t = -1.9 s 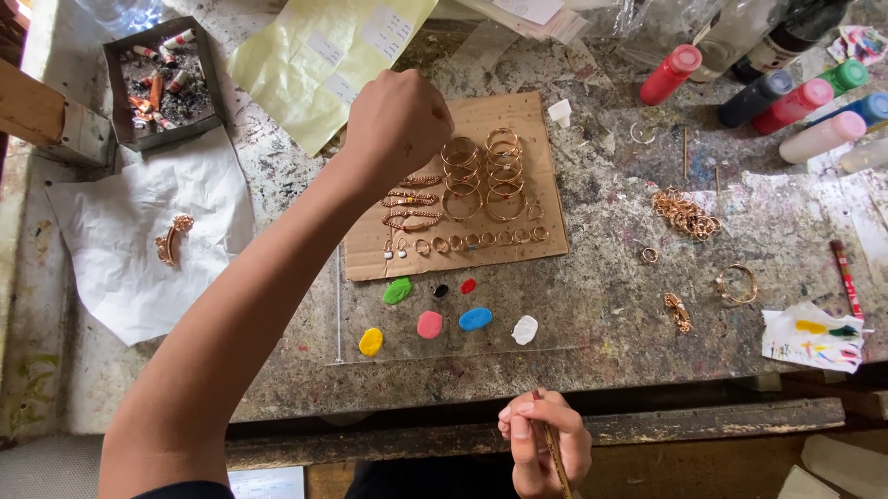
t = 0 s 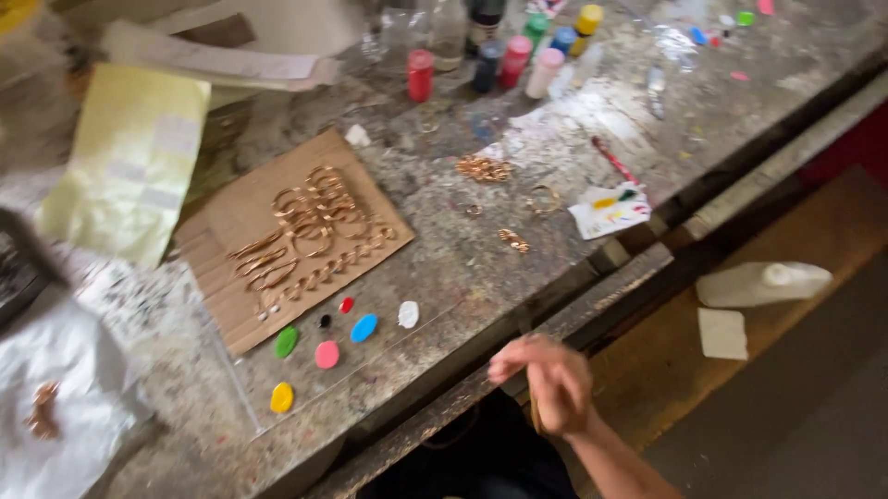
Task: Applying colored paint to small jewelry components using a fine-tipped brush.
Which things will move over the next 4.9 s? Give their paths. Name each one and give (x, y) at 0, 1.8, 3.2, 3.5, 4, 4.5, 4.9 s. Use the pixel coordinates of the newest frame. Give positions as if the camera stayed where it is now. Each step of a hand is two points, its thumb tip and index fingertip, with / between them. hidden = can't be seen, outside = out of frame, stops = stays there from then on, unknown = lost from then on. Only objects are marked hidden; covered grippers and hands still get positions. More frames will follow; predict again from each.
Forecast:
fine-tipped wooden brush: (536, 409) hidden (372, 405) (369, 395) (405, 375) (439, 356) (465, 341)
gold chain bracelet: hidden (421, 314) (340, 415) (345, 406) (341, 408) (348, 402) (349, 402)
right hand: (541, 368)/(510, 353) (433, 313)/(418, 303) (350, 421)/(347, 411) (350, 410)/(346, 395) (353, 396)/(349, 398) (417, 349)/(436, 342) (437, 328)/(440, 322)

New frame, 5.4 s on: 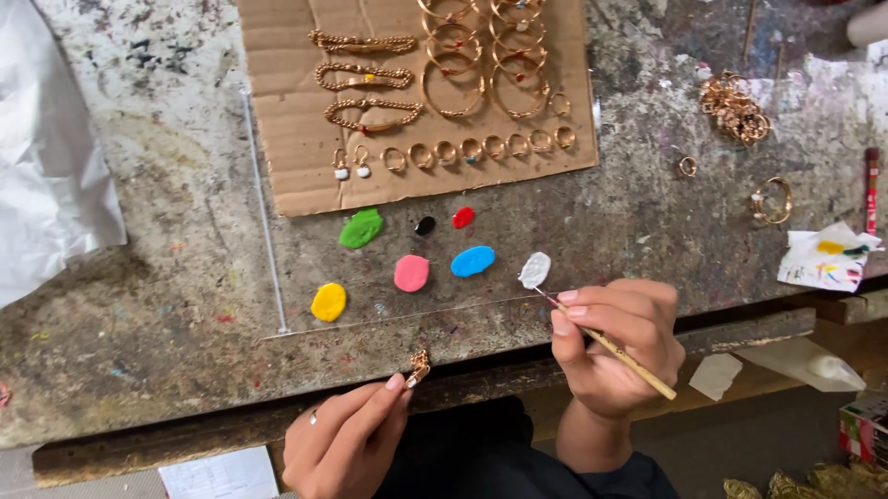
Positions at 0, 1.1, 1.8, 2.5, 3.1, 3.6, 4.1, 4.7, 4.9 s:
fine-tipped wooden brush: (608, 345) (607, 348) (482, 407) (476, 403) stops
gold chain bracelet: (419, 369) (417, 361) (409, 360) (406, 359) stops
left hand: (400, 381)/(397, 380) (401, 370)/(393, 371) (391, 382)/(387, 370) (385, 384)/(383, 368) stops
right hand: (562, 310)/(578, 313) (563, 312)/(583, 318) (431, 395)/(443, 384) stops

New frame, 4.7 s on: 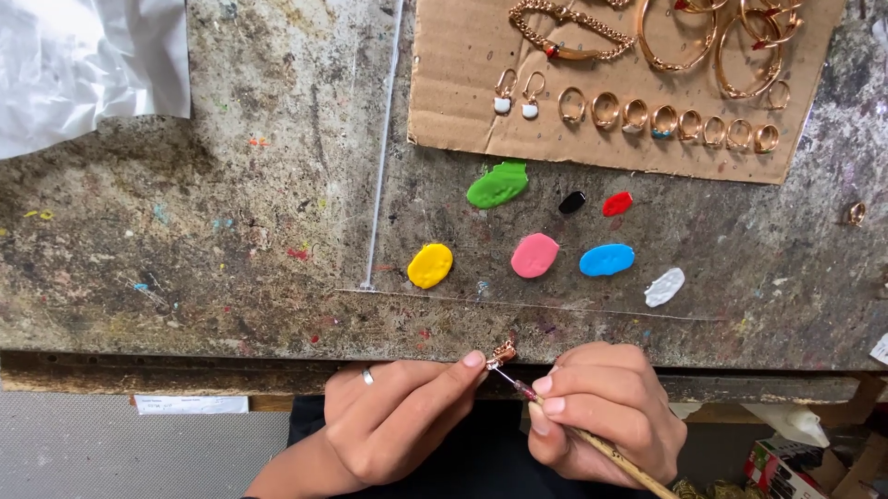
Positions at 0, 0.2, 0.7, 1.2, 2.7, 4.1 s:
fine-tipped wooden brush: (590, 438) (590, 438) (591, 437) (590, 437) (587, 438) (734, 450)
left hand: (470, 378)/(472, 359) (471, 378)/(473, 360) (470, 380)/(471, 360) (470, 380)/(471, 360) (467, 387)/(470, 365) (485, 360)/(483, 364)
right hand: (539, 410)/(552, 403) (538, 411)/(550, 403) (539, 410)/(551, 402) (536, 407)/(550, 402) (538, 410)/(554, 408) (673, 404)/(699, 407)

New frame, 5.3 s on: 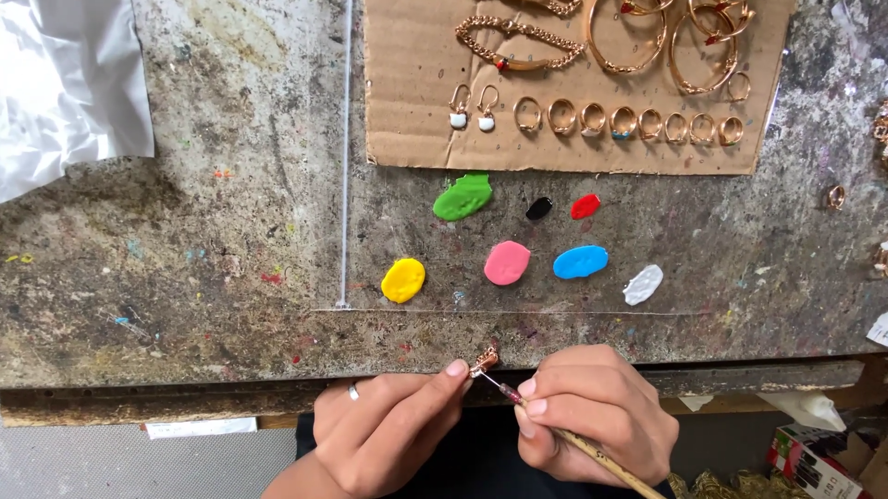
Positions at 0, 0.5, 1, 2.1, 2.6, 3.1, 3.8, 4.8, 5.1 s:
fine-tipped wooden brush: (576, 441) (573, 441) (573, 442) (568, 441) (567, 439) (563, 441) (564, 439) (698, 374) (760, 377)
right hand: (521, 418)/(533, 404) (521, 414)/(532, 403) (522, 417)/(532, 404) (518, 413)/(530, 405) (518, 417)/(530, 406) (518, 422)/(526, 410) (519, 419)/(531, 409) (651, 316)/(673, 332) (696, 319)/(714, 333)

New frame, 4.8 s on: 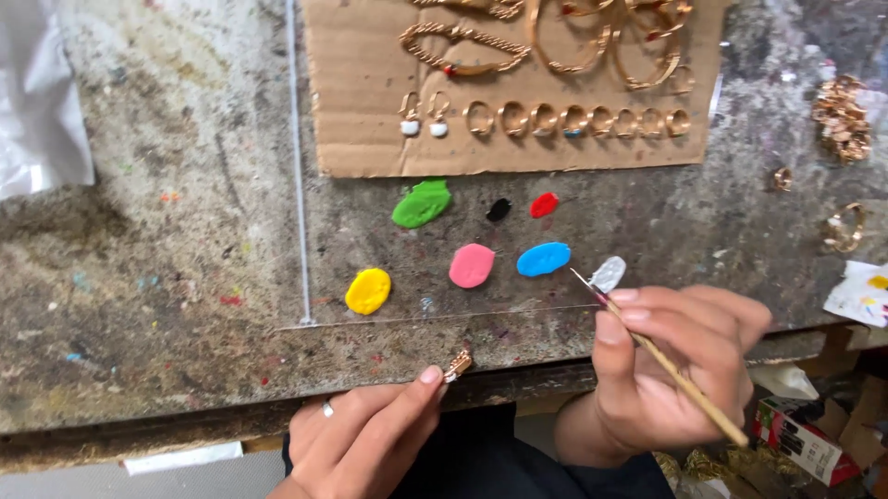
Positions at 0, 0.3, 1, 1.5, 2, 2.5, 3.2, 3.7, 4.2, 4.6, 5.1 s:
fine-tipped wooden brush: (660, 358) (719, 356) (611, 443) (551, 439) (550, 435) (547, 434) (545, 433) (545, 433) (546, 431) (562, 438) (548, 439)
gold chain bracelet: (458, 365) (456, 364) (458, 363) (455, 365) (456, 366) (454, 367) (454, 368) (453, 368) (453, 367) (450, 370) (442, 389)
left hand: (432, 381)/(432, 374) (432, 375)/(432, 373) (432, 385)/(428, 373) (426, 395)/(427, 378) (426, 391)/(428, 376) (427, 391)/(426, 379) (427, 393)/(426, 378) (426, 394)/(425, 377) (424, 394)/(426, 379) (422, 400)/(423, 381) (410, 415)/(414, 394)
right hand: (613, 305)/(636, 319) (656, 304)/(675, 317) (546, 426)/(555, 413) (491, 413)/(503, 407) (492, 412)/(503, 400) (493, 413)/(506, 401) (494, 414)/(505, 403) (493, 410)/(505, 402) (491, 411)/(504, 399) (508, 417)/(533, 406) (517, 414)/(494, 400)

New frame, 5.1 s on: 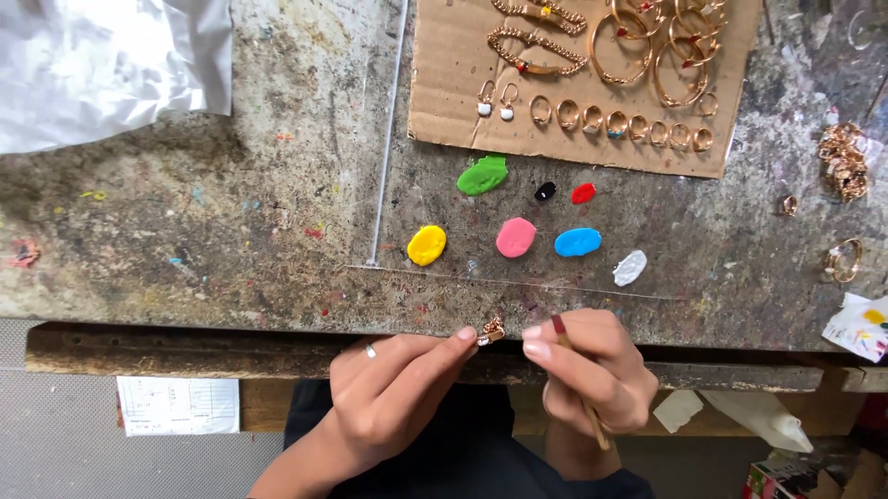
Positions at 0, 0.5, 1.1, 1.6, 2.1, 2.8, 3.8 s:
fine-tipped wooden brush: (581, 381) (551, 392) (576, 404) (646, 447) (690, 443) hidden outside
gold chain bracelet: (491, 331) (486, 358) (508, 388) (571, 422) (615, 408) (661, 22) outside
left hand: (460, 351)/(466, 332) (466, 364)/(469, 355) (484, 396)/(491, 389) (527, 449)/(543, 434) (572, 418)/(595, 410) (630, 20)/(631, 24) outside
right hand: (556, 359)/(534, 347) (502, 350)/(513, 353) (526, 380)/(534, 382) (591, 410)/(612, 420) (628, 391)/(653, 409) (695, 56)/(697, 78) outside

